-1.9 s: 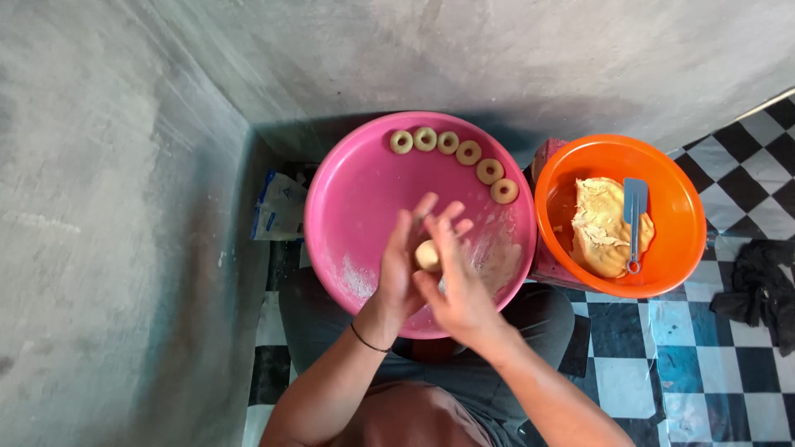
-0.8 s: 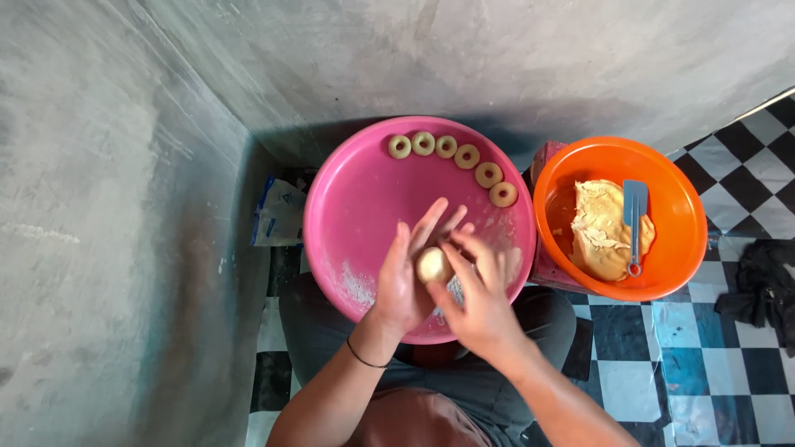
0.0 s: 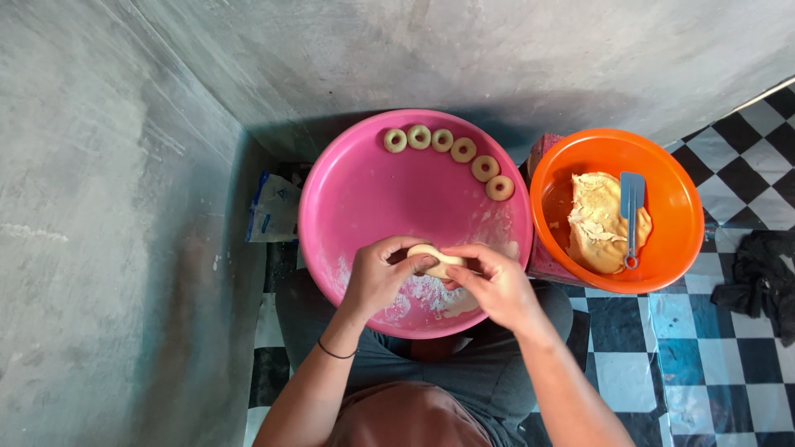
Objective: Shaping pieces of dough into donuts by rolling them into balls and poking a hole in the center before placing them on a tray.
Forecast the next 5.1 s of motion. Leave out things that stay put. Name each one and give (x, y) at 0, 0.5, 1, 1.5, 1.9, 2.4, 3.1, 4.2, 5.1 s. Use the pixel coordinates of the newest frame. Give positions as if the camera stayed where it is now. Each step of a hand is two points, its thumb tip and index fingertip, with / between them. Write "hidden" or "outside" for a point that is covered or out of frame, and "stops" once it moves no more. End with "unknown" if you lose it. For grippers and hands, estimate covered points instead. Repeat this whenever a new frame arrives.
small round piece of dough: (435, 261) (410, 258) hidden hidden hidden hidden (416, 298) hidden hidden
left hand: (433, 260)/(429, 244) (392, 224)/(413, 232) (357, 230)/(400, 197) (394, 277)/(418, 213) (379, 254)/(444, 226) (389, 240)/(432, 219) (376, 241)/(418, 218) (388, 243)/(441, 221) (374, 233)/(423, 209)
right hand: (451, 272)/(446, 250) (431, 304)/(416, 277) (343, 342)/(341, 284) (378, 310)/(377, 246) (374, 329)/(378, 254) (384, 319)/(387, 269) (405, 312)/(401, 273) (395, 324)/(384, 291) (392, 311)/(386, 284)

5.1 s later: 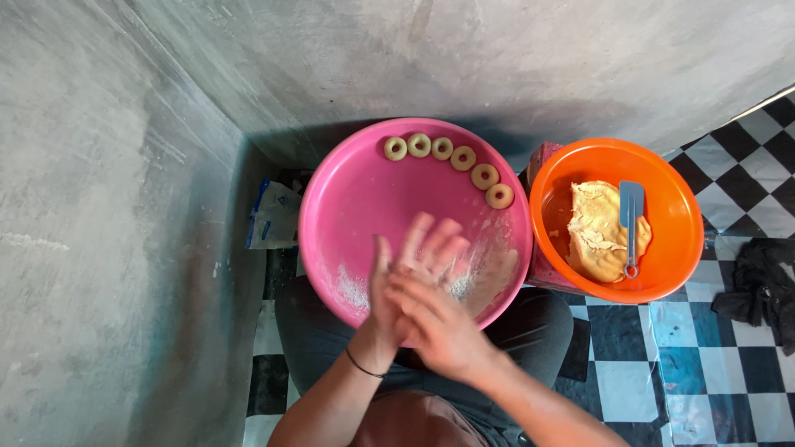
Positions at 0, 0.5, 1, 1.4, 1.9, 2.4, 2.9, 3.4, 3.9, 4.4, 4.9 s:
small round piece of dough: hidden (426, 297) (428, 287) (422, 291) (430, 284) (416, 286) (414, 299) (417, 278) (424, 287) (417, 289) (406, 286)
left hand: (375, 239)/(424, 215) (409, 245)/(461, 229) (384, 241)/(433, 219) (380, 238)/(434, 217) (391, 242)/(443, 220) (376, 241)/(419, 216) (368, 235)/(418, 210) (371, 236)/(422, 210) (380, 239)/(429, 217) (364, 236)/(415, 210) (360, 233)/(413, 207)
right hand: (394, 317)/(388, 291) (419, 308)/(421, 256) (408, 292)/(426, 246) (396, 311)/(415, 260) (418, 299)/(422, 252) (407, 304)/(411, 262) (395, 309)/(388, 281) (399, 293)/(407, 256) (402, 292)/(411, 258) (398, 302)/(409, 258) (391, 311)/(397, 265)

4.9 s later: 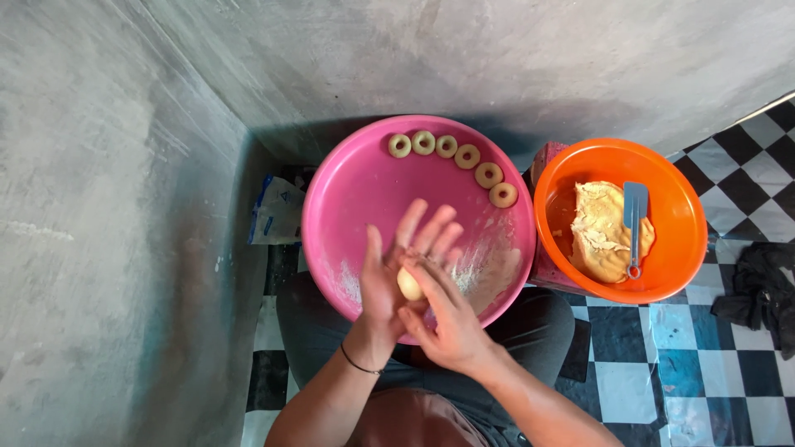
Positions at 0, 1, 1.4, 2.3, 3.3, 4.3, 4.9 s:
small round piece of dough: (411, 283) (414, 287) (410, 292) (420, 282) (422, 296) (415, 280) (424, 285)
left hand: (366, 230)/(419, 204) (382, 231)/(432, 209) (377, 231)/(427, 208) (367, 232)/(419, 206) (390, 238)/(448, 219) (373, 233)/(425, 210) (386, 236)/(440, 218)
right hand: (397, 308)/(403, 262) (402, 295)/(402, 253) (400, 307)/(397, 273) (407, 295)/(412, 255) (404, 303)/(407, 265) (397, 294)/(418, 245) (402, 292)/(409, 252)

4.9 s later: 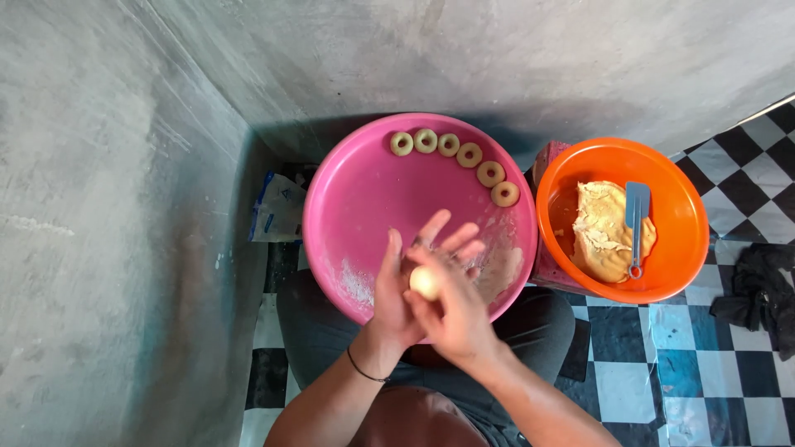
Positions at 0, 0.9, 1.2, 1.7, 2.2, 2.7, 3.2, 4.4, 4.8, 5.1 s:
small round piece of dough: (425, 282) (418, 271) (422, 272) (429, 278) (447, 265) (447, 275) (422, 266) (427, 265) (434, 273) (413, 265)
left hand: (387, 233)/(441, 215) (387, 228)/(433, 208) (388, 226)/(438, 201) (400, 228)/(444, 213) (442, 272)/(442, 252) (447, 275)/(447, 256) (399, 235)/(436, 229) (405, 237)/(445, 216) (422, 236)/(458, 224) (397, 227)/(405, 250)
right hand: (403, 289)/(410, 249) (417, 299)/(415, 261) (429, 300)/(419, 263) (437, 283)/(441, 259) (462, 255)/(452, 241) (452, 264)/(449, 241) (421, 284)/(421, 272) (441, 268)/(438, 246) (435, 272)/(438, 242) (447, 269)/(446, 250)

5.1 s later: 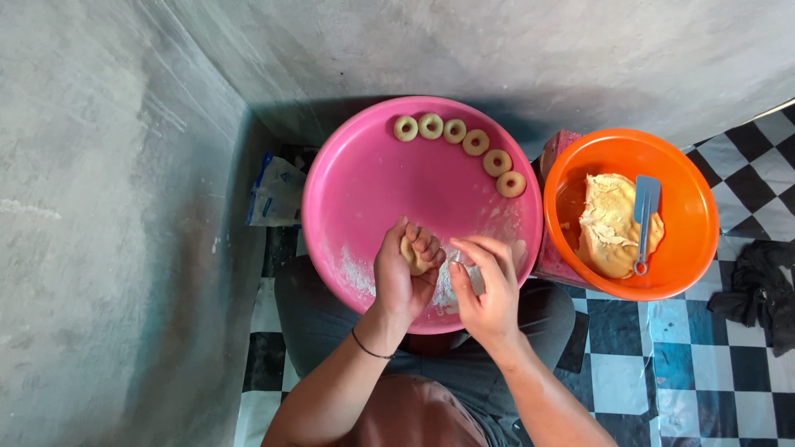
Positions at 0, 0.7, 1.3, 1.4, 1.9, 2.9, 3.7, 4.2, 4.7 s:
small round piece of dough: (416, 253) (436, 266) (435, 258) (438, 259) (435, 257) (432, 259) (434, 260) (459, 217) (446, 196)
left hand: (400, 215)/(408, 238) (429, 234)/(455, 220) (417, 228)/(443, 200) (418, 227)/(446, 199) (418, 230)/(435, 205) (421, 227)/(450, 211) (429, 237)/(450, 218) (393, 197)/(381, 180) (389, 201)/(384, 183)
right hand: (451, 259)/(450, 240) (437, 259)/(435, 244) (427, 273)/(447, 234) (423, 278)/(443, 235) (426, 274)/(451, 224) (440, 263)/(435, 234) (445, 260)/(448, 236) (457, 221)/(460, 202) (440, 197)/(448, 177)

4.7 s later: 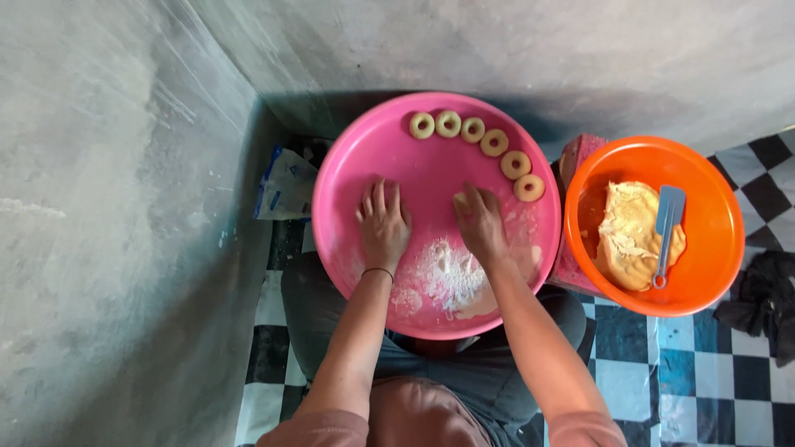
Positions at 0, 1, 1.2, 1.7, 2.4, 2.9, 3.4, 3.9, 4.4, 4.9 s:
small round piece of dough: (461, 201) (458, 191) (463, 182) (471, 178) (462, 189) (445, 199) (449, 201) (448, 189) (466, 181) (467, 181)
right hand: (454, 202)/(464, 182) (455, 200)/(459, 182) (459, 186)/(466, 154) (466, 185)/(476, 153) (455, 198)/(468, 172) (439, 199)/(444, 181) (441, 204)/(447, 184) (453, 191)/(460, 165) (459, 183)/(467, 167) (467, 188)/(479, 159)

